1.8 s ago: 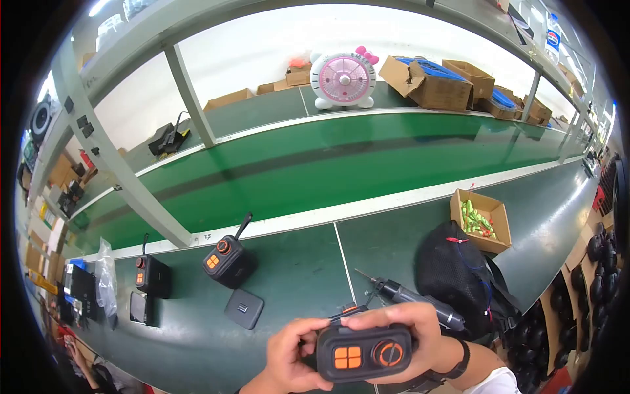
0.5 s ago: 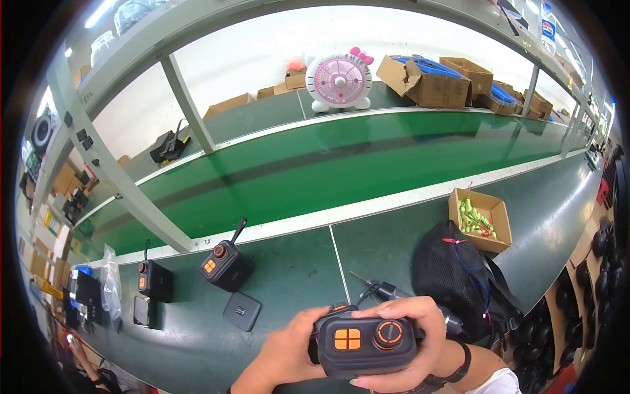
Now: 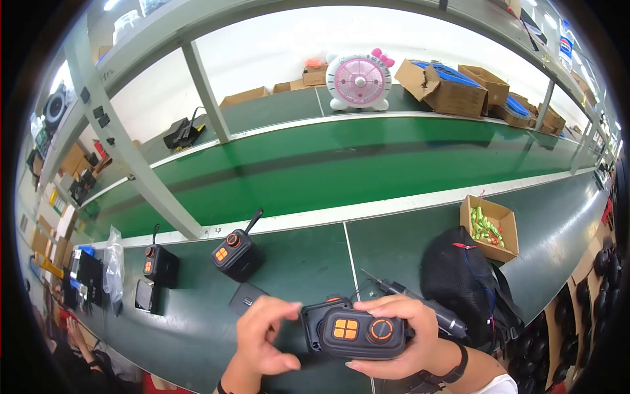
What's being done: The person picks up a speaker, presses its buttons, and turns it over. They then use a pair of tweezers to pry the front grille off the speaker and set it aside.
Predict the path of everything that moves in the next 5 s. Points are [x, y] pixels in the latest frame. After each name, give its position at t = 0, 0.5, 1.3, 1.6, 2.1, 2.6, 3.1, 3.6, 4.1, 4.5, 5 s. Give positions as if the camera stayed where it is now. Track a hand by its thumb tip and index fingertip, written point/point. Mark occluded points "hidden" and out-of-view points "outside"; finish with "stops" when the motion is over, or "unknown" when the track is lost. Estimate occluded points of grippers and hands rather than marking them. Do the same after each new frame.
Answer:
black speaker with orange buttons and knob: [362, 335] [343, 353] [417, 248] [416, 248] [413, 251] [414, 246] [421, 296] [422, 307] [416, 317] [408, 319] [385, 309]
black speaker with exposed driver and strap: [317, 323] [317, 323] [329, 327] [334, 336] [344, 363] [333, 357] [313, 322] [318, 321] [317, 319] [317, 318] [316, 314]
left hand: [315, 366]/[295, 306] [338, 381]/[327, 343] [331, 363]/[308, 299] [325, 358]/[313, 332] [306, 370]/[311, 369] [324, 357]/[295, 351] [305, 346]/[298, 299] [317, 355]/[302, 293] [318, 360]/[300, 291] [321, 362]/[299, 290] [305, 336]/[291, 295]
right hand: [352, 363]/[373, 312] [339, 377]/[345, 329] [403, 261]/[428, 226] [404, 265]/[425, 229] [399, 268]/[420, 230] [398, 268]/[427, 228] [394, 329]/[445, 279] [406, 339]/[443, 276] [391, 356]/[427, 295] [397, 347]/[425, 297] [382, 338]/[385, 331]

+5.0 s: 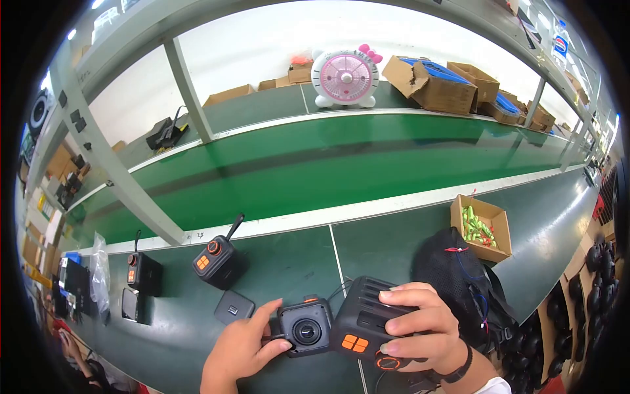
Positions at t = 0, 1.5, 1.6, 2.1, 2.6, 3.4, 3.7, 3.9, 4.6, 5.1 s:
black speaker with orange buttons and knob: [376, 323] [321, 364] [319, 365] [319, 367] [372, 330] [353, 375] [360, 378] [367, 377] [368, 368] [363, 369]
metal tweezers: hidden [238, 341] [238, 341] [238, 341] [238, 341] [306, 380] outside outside outside outside
black square speaker grille: hidden hidden hidden hidden hidden [354, 380] [359, 384] [366, 383] [370, 374] [366, 374]
left hand: [293, 347]/[276, 304] outside/[295, 337] outside/[294, 339] outside/[295, 335] [234, 318]/[228, 311] [310, 388]/[301, 368] outside outside outside outside
right hand: [374, 352]/[377, 348] outside outside outside [388, 331]/[390, 267] [350, 385]/[337, 345] [354, 390]/[344, 353] outside/[350, 353] [384, 386]/[359, 352] outside/[346, 360]

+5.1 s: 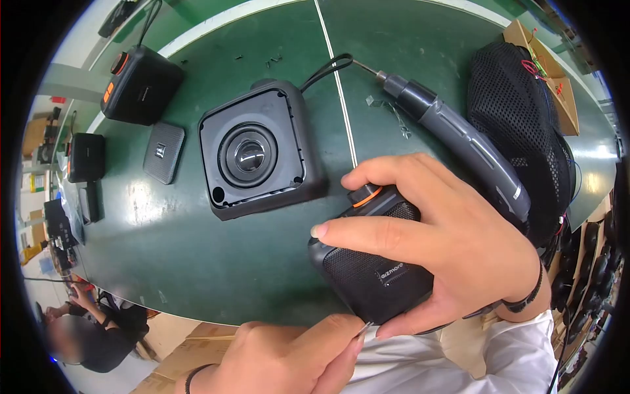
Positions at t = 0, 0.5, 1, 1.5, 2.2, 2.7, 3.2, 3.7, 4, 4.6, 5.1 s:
black speaker with orange buttons and knob: [373, 258] [373, 258] [373, 258] [361, 279] [362, 257] [363, 257] [358, 265] stops
metal tweezers: [363, 330] [364, 328] [363, 329] [351, 350] [352, 327] [349, 327] [342, 331] [335, 334] [334, 331] [332, 332] [225, 308]
black square speaker grille: [379, 273] [380, 270] [382, 273] [370, 297] [365, 269] [370, 268] [367, 278] [351, 277] [352, 275] [353, 277] [363, 282]
left hand: [354, 345]/[359, 334] [362, 335]/[360, 333] [361, 329]/[356, 332] [341, 346]/[341, 348] [346, 337]/[342, 334] [347, 333]/[344, 334] [322, 359]/[320, 353] [329, 346]/[329, 341] [327, 341]/[323, 339] [330, 335]/[326, 325] [276, 318]/[279, 321]
right hand: [382, 320]/[334, 236] [379, 317]/[331, 235] [378, 316]/[335, 230] [372, 337]/[328, 257] [370, 314]/[332, 218] [371, 311]/[334, 219] [359, 326]/[326, 230] [350, 324]/[319, 229] [351, 323]/[318, 229] [348, 324]/[322, 229] [353, 329]/[324, 229]

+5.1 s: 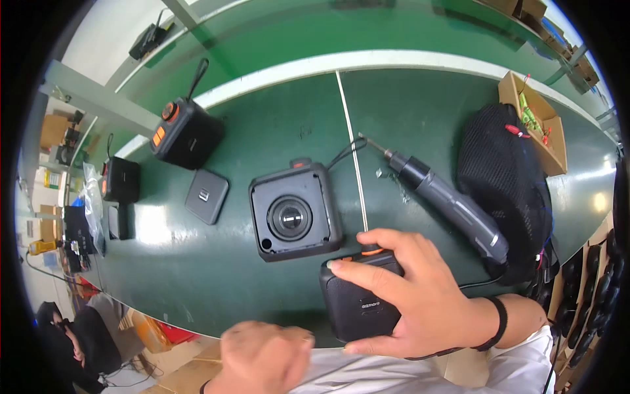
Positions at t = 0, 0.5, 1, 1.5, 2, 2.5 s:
black speaker with orange buttons and knob: [362, 295] [360, 313] [360, 306] [374, 302] [373, 319] [394, 293]
metal tweezers: [263, 324] [201, 298] [201, 298] [201, 298] hidden hidden
black square speaker grille: [364, 304] [339, 346] [285, 358] [298, 355] [158, 258] [148, 228]
left hand: [300, 334]/[302, 336] [370, 353]/[357, 290] [356, 348]/[343, 250] [370, 367]/[390, 280] [237, 292]/[168, 201] [302, 270]/[274, 157]
right hand: [357, 343]/[341, 272] [378, 342]/[353, 263] [376, 342]/[358, 228] [378, 336]/[403, 224] [394, 363]/[371, 294] [414, 326]/[381, 249]

